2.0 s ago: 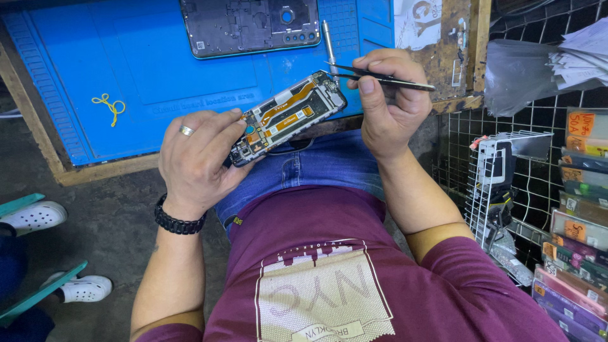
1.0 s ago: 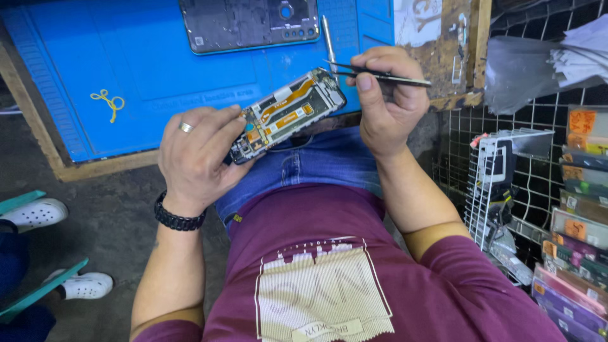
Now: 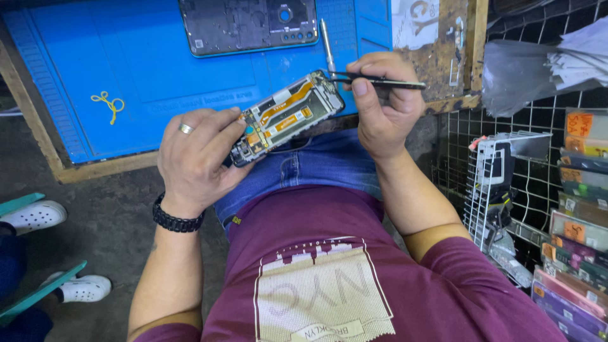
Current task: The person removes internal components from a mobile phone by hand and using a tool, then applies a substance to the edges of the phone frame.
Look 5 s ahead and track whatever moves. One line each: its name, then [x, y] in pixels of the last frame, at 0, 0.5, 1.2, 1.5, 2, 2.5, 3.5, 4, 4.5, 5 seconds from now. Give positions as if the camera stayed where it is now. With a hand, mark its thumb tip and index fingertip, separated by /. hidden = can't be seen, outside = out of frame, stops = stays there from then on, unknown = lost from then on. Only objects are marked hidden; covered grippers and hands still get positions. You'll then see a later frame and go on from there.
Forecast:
phone frame with orange flex cables: [284, 117] [282, 120] [276, 123] [271, 106] [268, 102] [270, 101] [265, 115] [265, 115] [265, 115] [265, 92]
black tweezers: [376, 81] [384, 81] [399, 72] [398, 73] [392, 74] [381, 76] [339, 42] [351, 35] [357, 37] [363, 16]
phone motherboard: [248, 141] [252, 144] [239, 139] [233, 119] [229, 112] [230, 111] [224, 121] [224, 121] [224, 121] [228, 98]
left hand: [260, 149]/[242, 124] [267, 172]/[247, 128] [247, 163]/[238, 121] [237, 143]/[234, 103] [235, 137]/[231, 94] [237, 135]/[226, 96] [161, 54]/[157, 40] [175, 24]/[171, 26] [189, 42]/[181, 44] [227, 136]/[221, 89]
right hand: [358, 83]/[367, 70] [375, 80]/[380, 68] [401, 69]/[395, 63] [396, 71]/[392, 63] [389, 71]/[387, 62] [375, 70]/[375, 65] [335, 59]/[339, 20] [343, 51]/[348, 16] [349, 40]/[353, 17] [352, 19]/[354, 2]

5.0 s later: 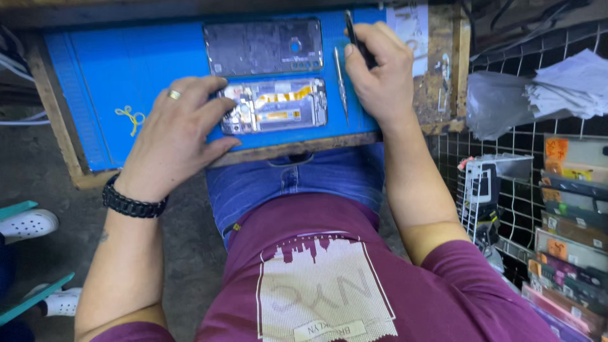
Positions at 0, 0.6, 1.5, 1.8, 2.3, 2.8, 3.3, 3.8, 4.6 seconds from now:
phone frame with orange flex cables: [273, 105] [279, 106] [265, 81] [265, 75] [262, 74] [263, 108] [262, 119] [265, 106] [265, 107]
black tweezers: [359, 44] [384, 60] [316, 81] [322, 75] [321, 75] [329, 109] [315, 147] [307, 152] [303, 156]
phone motherboard: [239, 109] [241, 109] hidden hidden hidden hidden [226, 109] [235, 89] [235, 93]
left hand: [233, 145]/[231, 102] [230, 124]/[226, 104] [213, 93]/[213, 98] [208, 87]/[214, 87] [227, 108]/[214, 85] [223, 114]/[214, 106] [234, 121]/[190, 77] [241, 118]/[201, 62] [233, 123]/[201, 67]
right hand: [349, 46]/[351, 32] [374, 63]/[375, 44] [303, 82]/[304, 58] [303, 79]/[302, 60] [302, 79]/[302, 62] [311, 117]/[313, 103] [300, 145]/[304, 132] [293, 147]/[301, 136] [291, 150]/[295, 139]

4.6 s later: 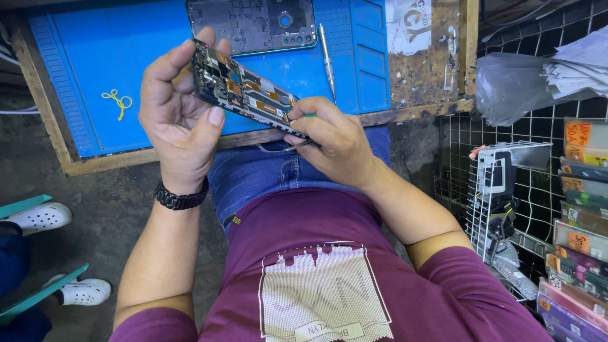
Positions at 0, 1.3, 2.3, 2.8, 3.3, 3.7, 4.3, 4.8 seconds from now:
phone frame with orange flex cables: [249, 91] [240, 103] [252, 89] [250, 56] [250, 53] [249, 56] [251, 63] [199, 94]
black tweezers: [299, 144] [291, 147] [338, 91] [328, 69] [331, 68] [331, 72] [331, 84] [329, 83]
phone display panel: hidden hidden hidden [249, 78] [249, 82] [249, 84] [253, 89] [256, 94]
phone motherboard: [217, 76] [203, 98] hidden hidden hidden hidden hidden hidden
left hand: [221, 110]/[187, 51] [215, 133]/[169, 54] [209, 102]/[203, 78] [194, 82]/[199, 78] [195, 78]/[187, 66] [198, 82]/[189, 65] [207, 91]/[192, 74] [233, 104]/[203, 78]
right hand: [287, 138]/[291, 127] [288, 143]/[288, 127] [320, 87]/[315, 75] [298, 69]/[298, 26] [302, 66]/[309, 36] [303, 67]/[311, 44] [312, 70]/[311, 51] [313, 77]/[309, 64]

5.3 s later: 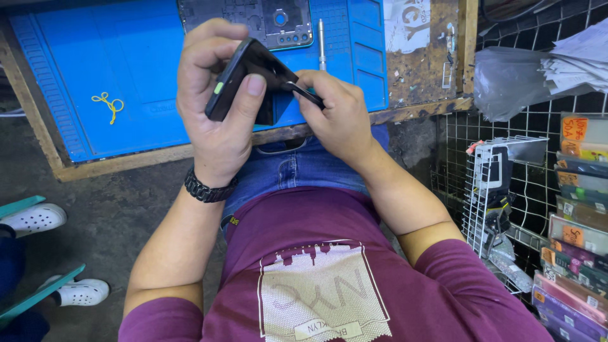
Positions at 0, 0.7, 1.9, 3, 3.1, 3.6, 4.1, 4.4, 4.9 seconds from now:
phone frame with orange flex cables: [231, 80] [301, 82] [304, 99] [301, 87] [300, 86] [305, 93] [326, 99] [347, 102] [344, 96]
black tweezers: [307, 95] [338, 125] [340, 141] [345, 129] [342, 130] [362, 115] hidden hidden hidden
phone display panel: [268, 76] hidden hidden [322, 107] [321, 109] [333, 104] [356, 111] [394, 107] hidden
phone motherboard: hidden hidden hidden hidden hidden hidden [324, 101] [367, 100] [385, 94]
left hand: [259, 77]/[237, 54] [317, 141]/[310, 59] [318, 164]/[321, 69] [285, 120]/[310, 54] [287, 119]/[309, 56] [289, 143]/[316, 59] [345, 158]/[333, 63] [362, 160]/[347, 51] [338, 137]/[340, 80]
right hand: [299, 92]/[299, 82] [317, 103]/[319, 89] [319, 109]/[327, 104] [307, 147]/[349, 96] [305, 152]/[353, 92] [308, 133]/[358, 74] [321, 155]/[372, 74] [349, 146]/[403, 74] [364, 132]/[419, 71]

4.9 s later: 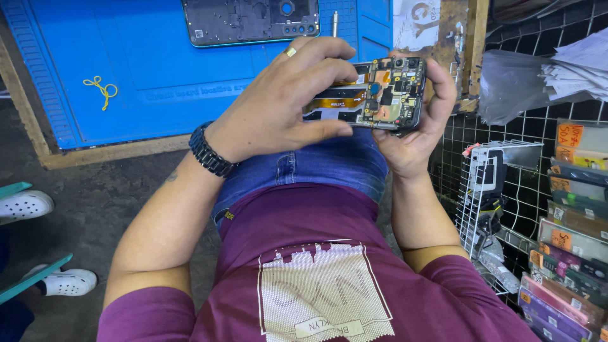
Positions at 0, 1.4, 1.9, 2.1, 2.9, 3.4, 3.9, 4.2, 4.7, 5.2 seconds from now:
phone frame with orange flex cables: [353, 93] [355, 96] [358, 95] [359, 94] [361, 96] [372, 94] [362, 79] [334, 62] [218, 45] [238, 69]
phone display panel: hidden hidden hidden hidden hidden [423, 99] [428, 89] [423, 84] [440, 51] [404, 56]
phone motherboard: [395, 92] [400, 87] [401, 86] [402, 87] [400, 91] [391, 92] [384, 76] [363, 57] [308, 57] [261, 56]
left hand: [345, 135]/[351, 76] [366, 81]/[348, 76] [365, 83]/[368, 74] [363, 82]/[366, 76] [364, 88]/[367, 67] [363, 143]/[392, 62] [364, 127]/[379, 40] [340, 111]/[348, 15] [242, 97]/outside [263, 102]/[233, 39]
right hand: [372, 130]/[430, 70] [378, 125]/[428, 66] [378, 125]/[430, 65] [380, 124]/[430, 65] [379, 124]/[429, 67] [372, 131]/[417, 71] [389, 126]/[443, 59] [408, 124]/[470, 51] [438, 86]/[515, 43] [399, 94]/[444, 75]

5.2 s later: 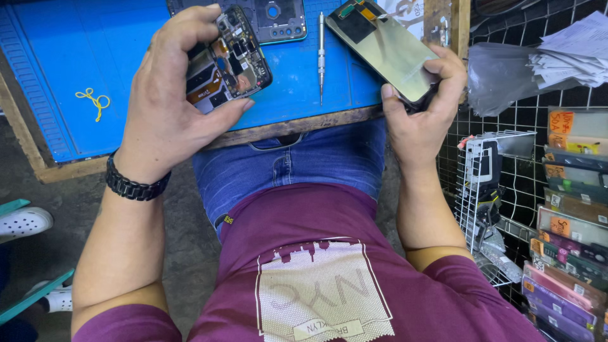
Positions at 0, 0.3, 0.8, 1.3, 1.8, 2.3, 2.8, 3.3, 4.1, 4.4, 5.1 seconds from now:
phone frame with orange flex cables: [219, 68] [228, 88] [238, 102] [246, 94] [254, 100] [251, 75] [238, 84] [249, 86] [241, 79] [204, 63] [240, 82]
black tweezers: hidden hidden [389, 107] [414, 117] [326, 120] [314, 90] [320, 86] [319, 91] [346, 87] [301, 102] hidden
phone display panel: [385, 49] [382, 51] [372, 49] stops
phone motherboard: [241, 55] [253, 74] [266, 94] [267, 87] [271, 93] hidden hidden hidden hidden [265, 76] hidden
left hand: [246, 102]/[211, 38] [242, 120]/[230, 69] [254, 129]/[259, 84] [258, 123]/[257, 83] [263, 127]/[261, 89] [245, 89]/[238, 75] [249, 57]/[234, 65] [252, 75]/[248, 52] [259, 111]/[240, 61] [222, 95]/[196, 38] [253, 115]/[234, 65]
right hand: [384, 89]/[428, 68] [378, 102]/[416, 76] [371, 110]/[402, 62] [395, 127]/[433, 69] [321, 129]/[323, 80] [303, 98]/[315, 65] [308, 94]/[323, 58] [308, 99]/[323, 61] [336, 88]/[332, 71] [291, 107]/[286, 71] [286, 106]/[279, 91]

